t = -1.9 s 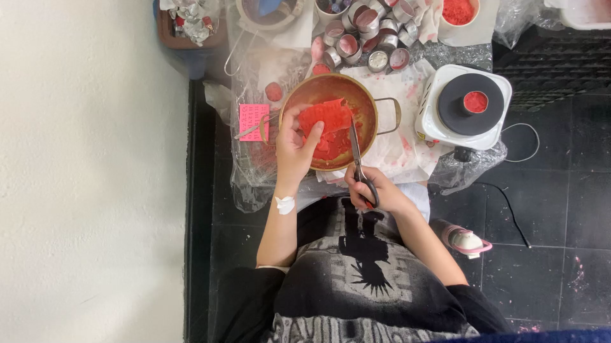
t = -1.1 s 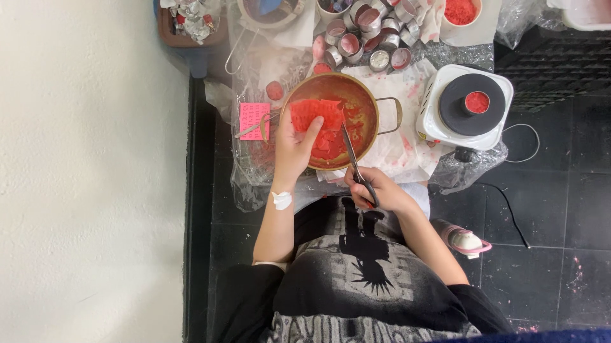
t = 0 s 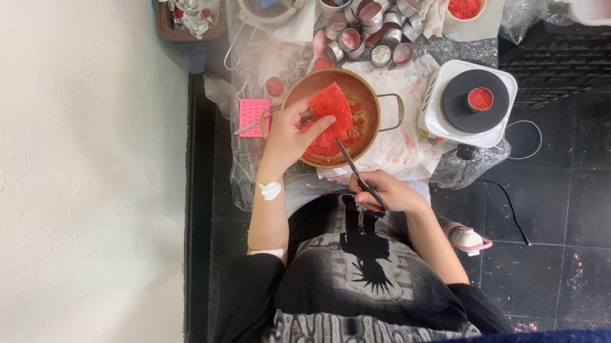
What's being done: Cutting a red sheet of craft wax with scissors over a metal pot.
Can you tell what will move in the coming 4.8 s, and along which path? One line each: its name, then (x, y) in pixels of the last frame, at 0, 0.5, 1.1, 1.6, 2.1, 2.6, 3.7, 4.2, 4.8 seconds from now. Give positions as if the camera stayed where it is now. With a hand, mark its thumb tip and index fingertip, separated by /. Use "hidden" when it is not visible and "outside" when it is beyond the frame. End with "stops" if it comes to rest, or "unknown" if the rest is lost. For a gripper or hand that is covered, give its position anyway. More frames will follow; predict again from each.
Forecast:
red wax sheet: (331, 108) (348, 117) (358, 117) (307, 81) (308, 86) stops
black-handled scissors: (357, 175) (357, 176) (358, 169) (366, 160) (366, 158) (359, 161) stops
left hand: (332, 120)/(330, 100) (343, 126)/(341, 114) (352, 125)/(350, 109) (314, 93)/(297, 69) (331, 111)/(330, 105) (336, 120)/(336, 113) (341, 127)/(339, 112) (339, 124)/(341, 110) (286, 91)/(280, 79)
right hand: (357, 200)/(365, 196) (358, 200)/(366, 197) (357, 191)/(366, 191) (361, 177)/(367, 180) (360, 176)/(361, 177) (354, 182)/(356, 182) (351, 181)/(356, 182) (350, 181)/(361, 183) (352, 175)/(355, 179)

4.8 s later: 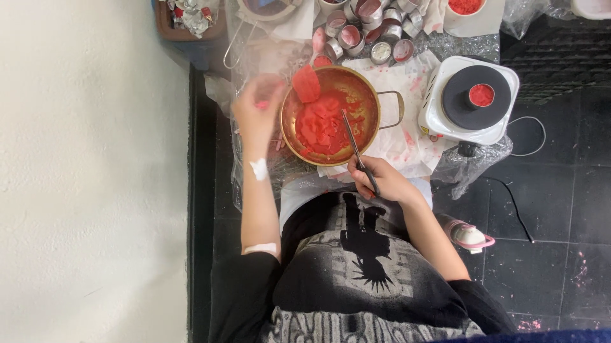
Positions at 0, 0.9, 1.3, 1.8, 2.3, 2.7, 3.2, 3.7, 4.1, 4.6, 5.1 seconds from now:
red wax sheet: (305, 84) (305, 84) (308, 85) (323, 95) (334, 115) (332, 115) (335, 121) (337, 126) stops
left hand: (285, 89)/(278, 76) (334, 131)/(340, 124) (303, 88)/(289, 66) (312, 97)/(303, 80) (331, 121)/(320, 102) (329, 121)/(318, 104) (334, 127)/(324, 112) (337, 131)/(326, 117) (336, 131)/(322, 116) (331, 128)/(319, 116) (337, 133)/(325, 120)
right hand: (352, 173)/(355, 177) (349, 181)/(354, 185) (350, 180)/(355, 185) (360, 182)/(351, 177) (365, 188)/(355, 182) (370, 190)/(358, 187) (370, 186)/(356, 185) (365, 183)/(356, 182) (362, 186)/(357, 183) (362, 189)/(354, 183) (352, 187)/(355, 180)

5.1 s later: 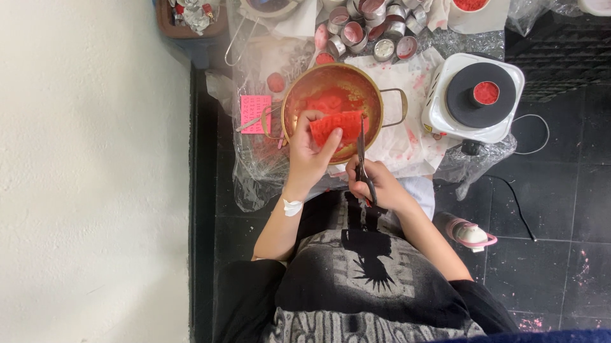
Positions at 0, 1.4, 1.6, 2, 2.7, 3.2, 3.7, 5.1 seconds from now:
red wax sheet: (336, 127) (329, 118) stops
left hand: (339, 132)/(327, 119) (329, 125)/(327, 108) (328, 126)/(328, 109) (322, 124)/(327, 113) (334, 131)/(321, 115) (330, 127)/(320, 115) (332, 127)/(320, 117) (327, 127)/(326, 113)
right hand: (353, 186)/(356, 179) (358, 192)/(358, 188) (356, 192)/(358, 189) stops

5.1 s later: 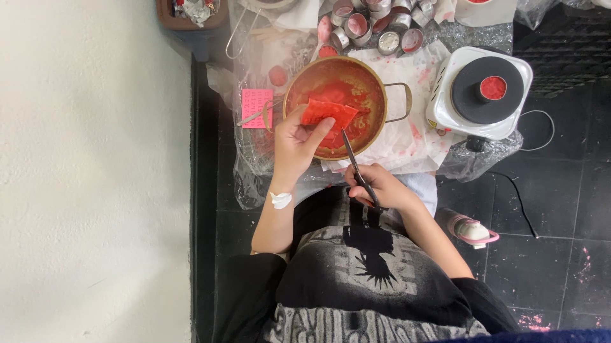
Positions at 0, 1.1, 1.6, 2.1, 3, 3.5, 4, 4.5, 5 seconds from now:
red wax sheet: (329, 115) (347, 127) (362, 114) (367, 104) (356, 103) (354, 110) (350, 118) (339, 131) (356, 138)
black-handled scissors: (355, 167) (360, 174) (365, 159) (366, 156) (363, 156) (362, 156) (361, 155) (392, 139) (390, 131)
left hand: (329, 123)/(328, 108) (342, 137)/(344, 113) (342, 101)/(349, 84) (346, 119)/(340, 107) (339, 117)/(331, 100) (340, 117)/(339, 106) (337, 117)/(335, 106) (330, 114)/(328, 104) (329, 113)/(325, 104)
right hand: (350, 194)/(359, 189) (357, 200)/(366, 194) (360, 182)/(368, 182) (361, 180)/(368, 179) (357, 181)/(367, 178) (354, 180)/(368, 178) (353, 178)/(367, 177) (373, 154)/(369, 141) (368, 143)/(369, 147)

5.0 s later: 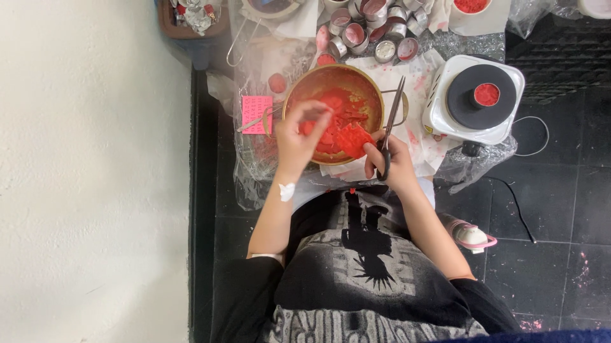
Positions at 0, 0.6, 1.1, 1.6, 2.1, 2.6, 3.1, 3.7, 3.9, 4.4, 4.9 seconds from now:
red wax sheet: (354, 140) (360, 137) (365, 134) (359, 138) (358, 137) (360, 135) (359, 133) (358, 133) (359, 134) (359, 139) (351, 135)
left hand: (328, 115)/(323, 107) (284, 88)/(277, 81) (346, 165)/(345, 160) (347, 191)/(355, 186) (347, 192)/(347, 192) (326, 140)/(331, 127) (323, 193)/(329, 189) (320, 189)/(324, 186) (332, 162)/(333, 155) (347, 140)/(342, 128) (350, 141)/(351, 129)
right hand: (366, 146)/(367, 149) (374, 138)/(372, 141) (378, 136)/(377, 138) (369, 139)/(370, 141) (367, 137)/(368, 140) (371, 135)/(371, 137) (370, 132)/(369, 135) (369, 134)/(369, 135) (370, 135)/(371, 136) (371, 143)/(370, 143) (362, 145)/(361, 150)

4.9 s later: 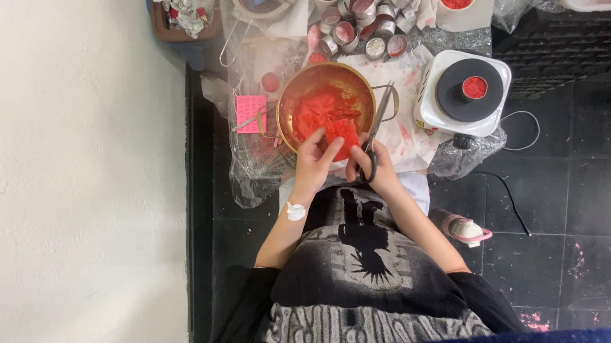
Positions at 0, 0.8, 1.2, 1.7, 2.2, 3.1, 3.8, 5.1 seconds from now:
red wax sheet: (342, 136) (324, 132) (322, 135) (319, 136) (318, 128) (325, 120) (329, 114) (344, 130)
black-handled scissors: (372, 137) (350, 163) (353, 165) (353, 165) (355, 166) (357, 163) (356, 164) (361, 169)
left hand: (341, 143)/(342, 131) (325, 130)/(324, 119) (326, 134)/(324, 128) (323, 136)/(327, 122) (324, 125)/(322, 111) (330, 118)/(322, 105) (319, 129)/(324, 120) (329, 130)/(327, 127)
right hand: (353, 147)/(353, 151) (343, 186)/(350, 188) (345, 189)/(359, 186) (347, 191)/(362, 185) (351, 193)/(364, 186) (352, 188)/(364, 188) (352, 191)/(365, 187) (361, 198)/(372, 193)

